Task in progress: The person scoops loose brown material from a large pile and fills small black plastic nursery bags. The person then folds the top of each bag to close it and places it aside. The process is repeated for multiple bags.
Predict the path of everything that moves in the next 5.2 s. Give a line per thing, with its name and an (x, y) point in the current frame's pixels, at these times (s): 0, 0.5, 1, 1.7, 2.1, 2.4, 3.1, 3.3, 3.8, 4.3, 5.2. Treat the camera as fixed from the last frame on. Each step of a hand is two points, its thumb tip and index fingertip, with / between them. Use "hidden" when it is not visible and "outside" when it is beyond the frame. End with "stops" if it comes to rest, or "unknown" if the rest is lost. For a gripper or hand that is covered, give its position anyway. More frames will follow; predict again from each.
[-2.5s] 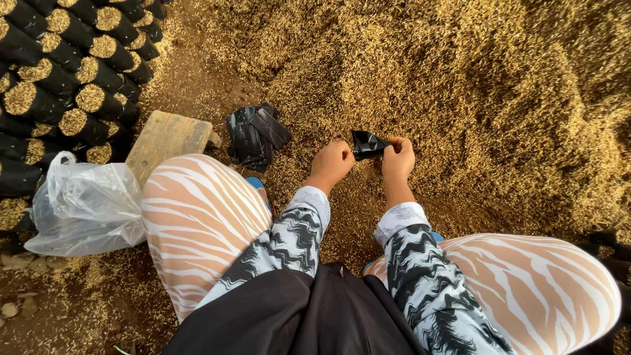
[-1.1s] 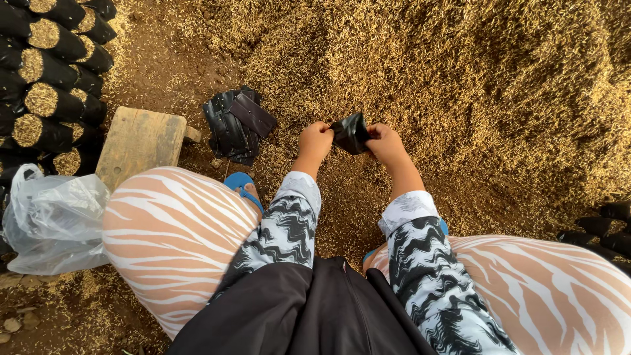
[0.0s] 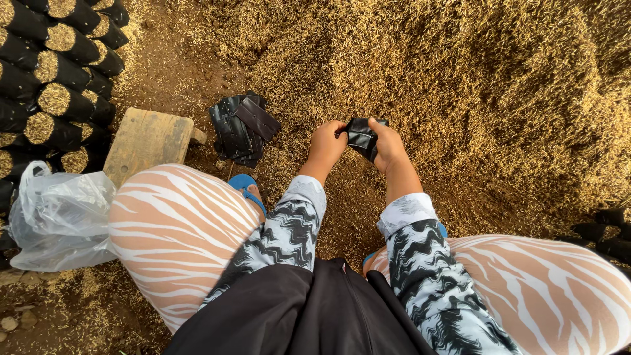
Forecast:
black plastic nursery bag: (362, 137) (370, 135) (357, 142) (362, 136) (359, 144) (357, 142) (365, 140) (363, 139) (360, 143) (356, 138) (350, 146)
left hand: (346, 134)/(346, 126) (341, 128)/(343, 131) (344, 128)/(341, 130) (345, 125)/(341, 127) (344, 125)/(341, 126) (346, 124)/(342, 123) (369, 151)/(356, 135) (358, 143)/(356, 138) (350, 139)/(346, 138) (348, 136)/(342, 134) (345, 137)/(339, 138)
right hand: (373, 119)/(368, 123) (353, 144)/(357, 150) (340, 167)/(348, 162) (383, 124)/(373, 125) (367, 133)/(363, 136) (369, 126)/(362, 131) (379, 113)/(351, 134) (374, 118)/(354, 137) (367, 123)/(388, 100) (367, 133)/(376, 114) (359, 140)/(375, 134)

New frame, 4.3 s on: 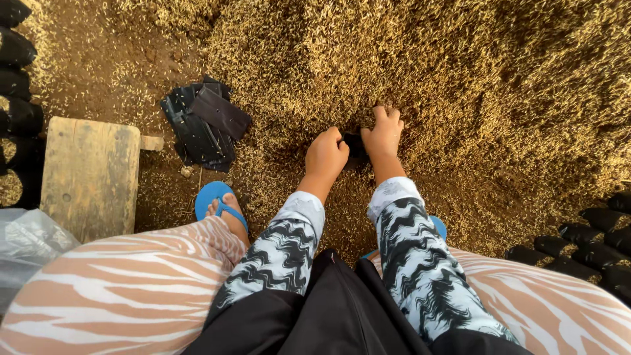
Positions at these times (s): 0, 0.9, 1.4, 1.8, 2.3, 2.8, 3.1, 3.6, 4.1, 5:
left hand: (344, 144)/(337, 142) (340, 144)/(333, 144) (341, 146)/(335, 149) (343, 146)/(334, 151) (342, 144)/(335, 147) (341, 145)/(333, 150) (341, 146)/(332, 151) (340, 148)/(332, 152) (349, 156)/(336, 159) (340, 154)/(334, 158)
right hand: (364, 132)/(375, 109) (356, 144)/(374, 135) (373, 143)/(372, 115) (375, 153)/(376, 141) (360, 147)/(352, 139) (379, 137)/(383, 142) (377, 180)/(382, 162) (361, 146)/(374, 111) (375, 133)/(377, 126) (373, 130)/(371, 126)

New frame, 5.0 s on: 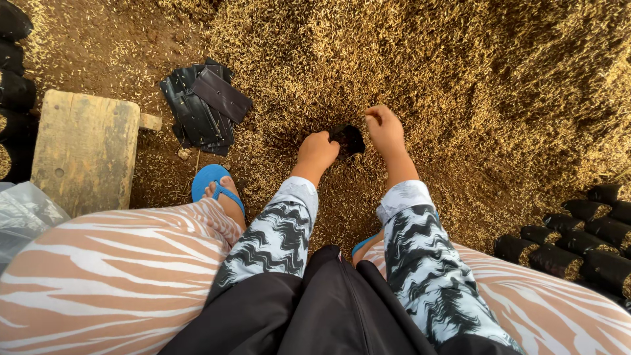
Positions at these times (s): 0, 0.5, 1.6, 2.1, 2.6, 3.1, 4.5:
right hand: (369, 119)/(367, 115) (351, 115)/(346, 98) (350, 141)/(344, 133) (361, 134)/(358, 130) (410, 66)/(427, 25) (382, 108)/(388, 93) (353, 150)/(340, 141)

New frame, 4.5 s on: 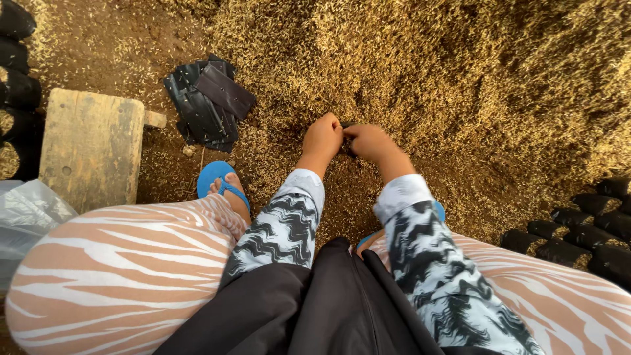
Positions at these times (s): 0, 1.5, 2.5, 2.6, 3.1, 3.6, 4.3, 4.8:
left hand: (338, 128)/(336, 130) (340, 144)/(336, 143) (343, 136)/(335, 139) (343, 135)/(335, 140) (343, 132)/(334, 134) (339, 130)/(335, 133) (346, 140)/(333, 143) (345, 142)/(333, 144)
right hand: (356, 143)/(344, 134) (365, 146)/(350, 132) (365, 153)/(383, 126) (366, 151)/(380, 126) (373, 132)/(378, 126) (357, 141)/(347, 132) (358, 139)/(368, 128) (419, 92)/(442, 72)

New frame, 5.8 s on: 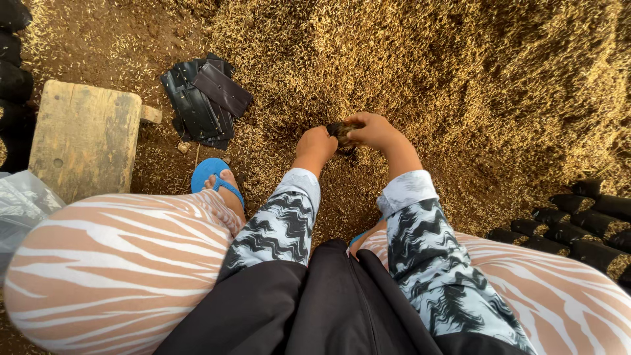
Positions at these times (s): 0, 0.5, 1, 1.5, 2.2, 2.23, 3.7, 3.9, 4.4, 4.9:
right hand: (351, 136)/(347, 123) (344, 164)/(342, 131) (356, 137)/(370, 127) (364, 128)/(372, 127) (371, 126)/(374, 120) (370, 124)/(372, 118) (365, 153)/(367, 138) (368, 149)/(369, 142) (363, 130)/(353, 120) (350, 154)/(347, 130)

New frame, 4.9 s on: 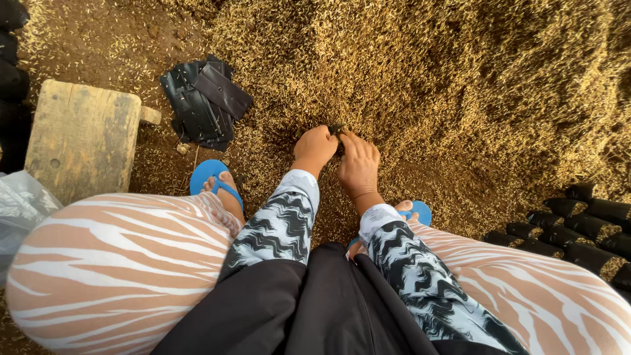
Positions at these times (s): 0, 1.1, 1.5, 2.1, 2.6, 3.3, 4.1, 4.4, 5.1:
black plastic nursery bag: (340, 140) (342, 142) (339, 139) (485, 164) (466, 163) (476, 178) stops
flat purplish-black plastic nursery bag: (223, 91) (223, 91) (223, 91) (223, 91) (223, 91) (201, 84) (245, 80) (248, 75) (301, 123)
flat glossy black plastic nursery bag: hidden hidden hidden hidden hidden hidden (220, 84) (206, 100) (215, 109)
left hand: (334, 138)/(328, 144) (336, 139)/(327, 145) (340, 141)/(332, 143) (343, 130)/(338, 135) (303, 99)/(303, 101) (223, 103)/(207, 109) (237, 98)/(243, 101) (217, 110)/(197, 115) (281, 112)/(274, 122)
right hand: (347, 157)/(345, 134) (340, 153)/(348, 129) (332, 155)/(341, 121) (472, 164)/(517, 159) (461, 139)/(497, 129) (285, 79)/(286, 67) (264, 94)/(268, 95) (267, 90)/(270, 92) (300, 105)/(305, 109)

